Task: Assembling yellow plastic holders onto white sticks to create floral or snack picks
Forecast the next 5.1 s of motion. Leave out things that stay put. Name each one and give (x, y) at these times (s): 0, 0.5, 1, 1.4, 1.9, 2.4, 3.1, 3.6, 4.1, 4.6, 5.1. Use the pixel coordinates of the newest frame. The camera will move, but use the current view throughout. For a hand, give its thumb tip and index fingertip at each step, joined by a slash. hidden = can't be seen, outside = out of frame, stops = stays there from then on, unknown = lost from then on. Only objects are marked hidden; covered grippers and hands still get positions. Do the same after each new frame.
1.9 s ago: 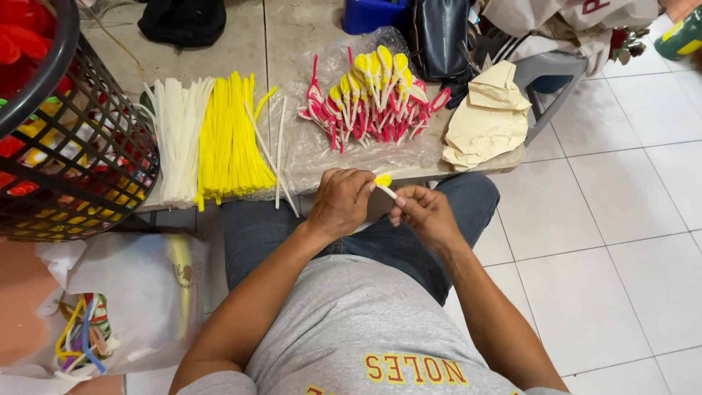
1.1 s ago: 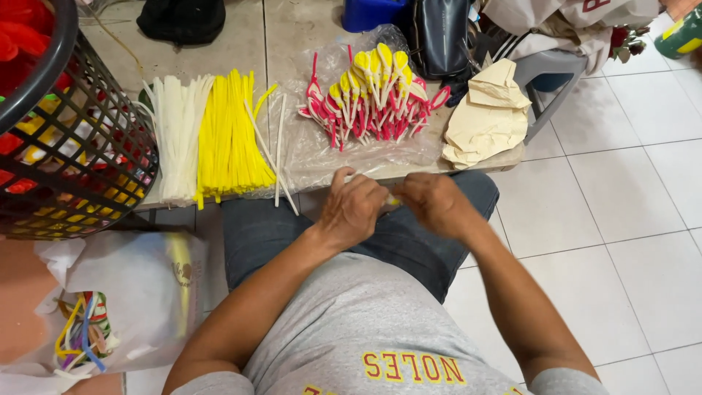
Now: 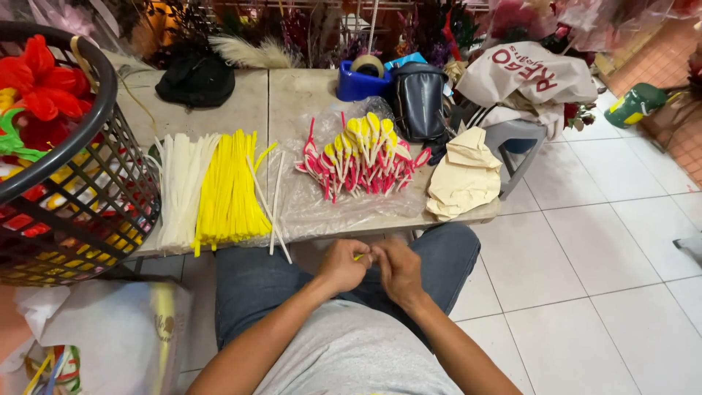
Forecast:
yellow and white pipe-cleaner petal: (363, 257) (369, 254) (371, 260) (371, 266) (382, 225) (381, 238) (380, 239) (380, 248) (392, 246) stops
left hand: (374, 257)/(374, 252) (367, 255)/(368, 255) (367, 264)/(370, 262) (377, 266)/(378, 268) (387, 237)/(385, 239) (383, 250)/(384, 249) (379, 238)/(378, 240) (378, 238)/(380, 248) (397, 261)/(396, 263) (387, 258)/(388, 262) (388, 267)/(394, 267)
right hand: (375, 246)/(370, 247) (372, 258)/(370, 253) (374, 252)/(372, 257) (380, 269)/(385, 285) (377, 255)/(379, 261) (391, 233)/(388, 228) (382, 244)/(387, 240) (387, 247)/(387, 242) (398, 229)/(393, 242) (399, 225)/(400, 235) (396, 225)/(394, 237)

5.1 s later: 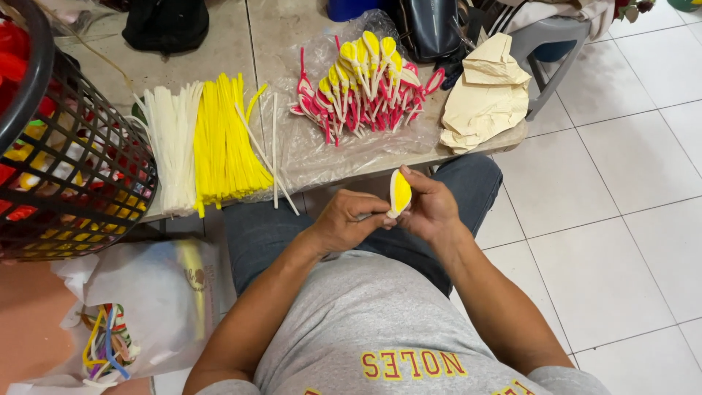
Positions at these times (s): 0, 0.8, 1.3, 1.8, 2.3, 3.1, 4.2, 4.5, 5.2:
yellow and white pipe-cleaner petal: (400, 193) (378, 194) (377, 190) (377, 196) (375, 197) (371, 179) (362, 181) (367, 185) (372, 186)
left hand: (394, 216)/(400, 215) (379, 181)/(381, 180) (371, 176)/(373, 175) (377, 182)/(373, 157) (368, 176)/(388, 174) (369, 168)/(371, 162) (379, 191)/(371, 161) (358, 159)/(370, 152) (365, 171)/(387, 167)
right hand: (402, 166)/(400, 180) (378, 197)/(375, 191) (377, 202)/(377, 198) (375, 211)/(377, 209) (372, 213)/(374, 212) (375, 187)/(366, 200) (371, 200)/(367, 211) (369, 200)/(366, 203) (370, 204)/(374, 198)

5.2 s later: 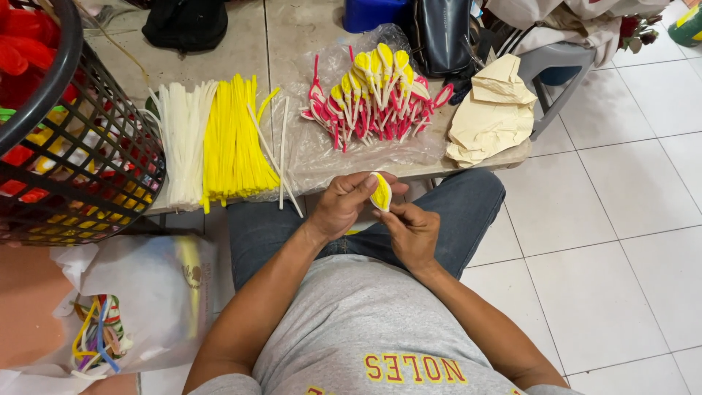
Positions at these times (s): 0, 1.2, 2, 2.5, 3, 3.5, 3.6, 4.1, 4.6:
yellow and white pipe-cleaner petal: (381, 193) (382, 155) (365, 68) (369, 63) stops
yellow pipe cleaner: hidden hidden hidden hidden hidden hidden hidden (218, 149) (212, 86)
yellow pipe cleaner: hidden hidden hidden hidden hidden hidden hidden (223, 148) (218, 85)
white pipe cleaner: (274, 161) (274, 161) (274, 161) (274, 161) (267, 165) (286, 158) (291, 154) stops
white pipe cleaner: (283, 153) (283, 153) (283, 153) (283, 153) (283, 153) (296, 145) stops
left hand: (376, 177)/(397, 174) (391, 184)/(387, 178) (372, 100)/(371, 104) (376, 105)/(376, 115) (268, 151)/(261, 155) (298, 157)/(295, 162) (300, 154)/(298, 159) (234, 169)/(226, 162) (218, 122)/(218, 124)
right hand: (378, 210)/(382, 204) (386, 197)/(382, 200) (422, 206)/(417, 200) (419, 208)/(417, 202) stops

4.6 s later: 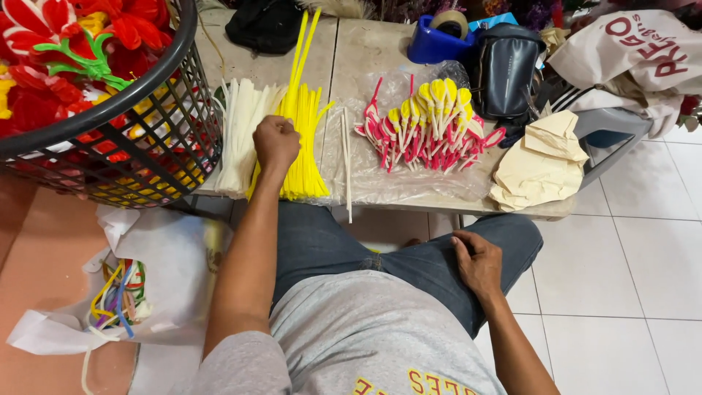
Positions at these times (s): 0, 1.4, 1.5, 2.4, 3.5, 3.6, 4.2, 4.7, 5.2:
yellow pipe cleaner: (292, 88) (470, 193) (470, 193) (436, 203) (432, 217) (432, 219) (425, 193) (427, 219) (424, 216)
yellow pipe cleaner: (297, 88) (475, 194) (475, 194) (439, 205) (441, 222) (439, 223) (427, 196) (429, 224) (426, 218)
left hand: (289, 121)/(288, 123) (416, 222)/(418, 221) (419, 226)/(419, 225) (426, 206)/(425, 209) (440, 204)/(442, 203) (439, 206)/(441, 205) (431, 204)/(426, 211) (422, 208)/(423, 214) (422, 209)/(421, 215)
right hand: (454, 238)/(453, 232) (469, 187)/(456, 187) (470, 189)/(457, 190) (447, 218)/(449, 209) (450, 187)/(446, 183) (448, 186)/(444, 181) (437, 206)/(428, 185) (439, 223)/(425, 204) (422, 221)/(419, 207)

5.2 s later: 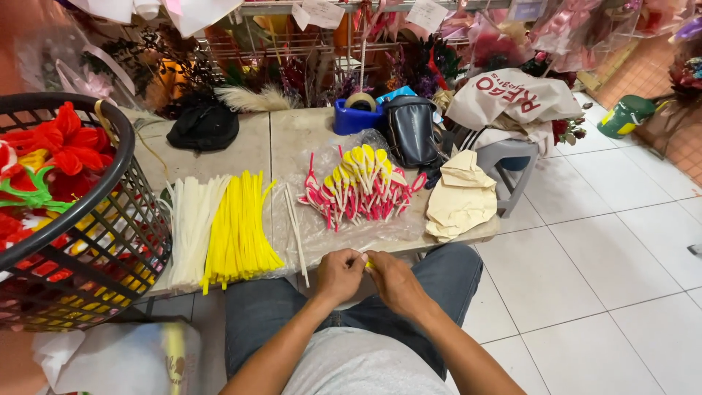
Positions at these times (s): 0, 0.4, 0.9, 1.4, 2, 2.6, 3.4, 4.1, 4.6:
yellow pipe cleaner: (369, 264) (367, 267) (386, 289) (378, 266) (351, 253) (379, 255) (368, 261) (376, 259) (370, 255)
yellow pipe cleaner: (371, 266) (370, 268) (389, 291) (381, 267) (401, 267) (404, 246) (393, 257) (401, 252) (389, 259)
left hand: (365, 258)/(366, 264) (365, 261)/(368, 268) (369, 249)/(371, 258) (372, 256)/(369, 255) (346, 242)/(347, 243) (372, 266)/(372, 261) (359, 262)/(365, 263) (376, 263)/(377, 259) (366, 268)/(371, 274)
right hand: (368, 269)/(362, 258) (373, 266)/(377, 276) (367, 261)/(368, 285) (367, 263)/(373, 258) (386, 265)/(386, 263) (385, 240)/(384, 246) (386, 264)/(388, 266) (382, 244)/(378, 247) (362, 253)/(361, 254)

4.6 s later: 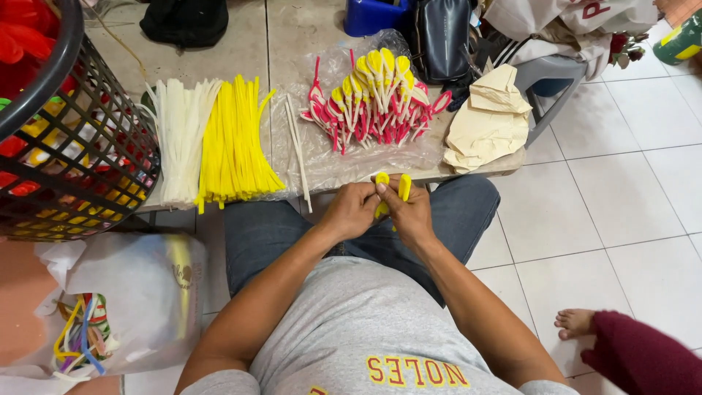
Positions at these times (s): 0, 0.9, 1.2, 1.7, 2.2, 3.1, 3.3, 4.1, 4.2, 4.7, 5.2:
yellow pipe cleaner: (382, 183) (381, 193) (378, 191) (379, 192) (383, 181) (382, 202) (381, 202) (362, 191) (365, 193) (374, 192) (361, 187)
yellow pipe cleaner: (404, 190) (399, 193) (387, 201) (385, 206) (403, 195) (414, 181) (418, 178) (383, 193) (386, 194) (389, 191) (380, 183)
left hand: (376, 198)/(381, 204) (377, 188)/(375, 193) (373, 188)/(375, 192) (375, 191)/(376, 195) (386, 182)/(392, 176) (399, 204)/(396, 204) (398, 203)/(396, 208) (379, 196)/(379, 195) (385, 200)/(383, 197) (388, 196)/(387, 196) (384, 192)/(380, 196)
right hand: (373, 181)/(372, 182) (380, 200)/(382, 201) (377, 206)/(380, 192) (389, 206)/(383, 203) (381, 192)/(381, 209) (403, 170)/(376, 160) (402, 170)/(380, 159) (393, 185)/(388, 187) (390, 181)/(386, 180) (393, 176)/(388, 172) (386, 195)/(379, 174)

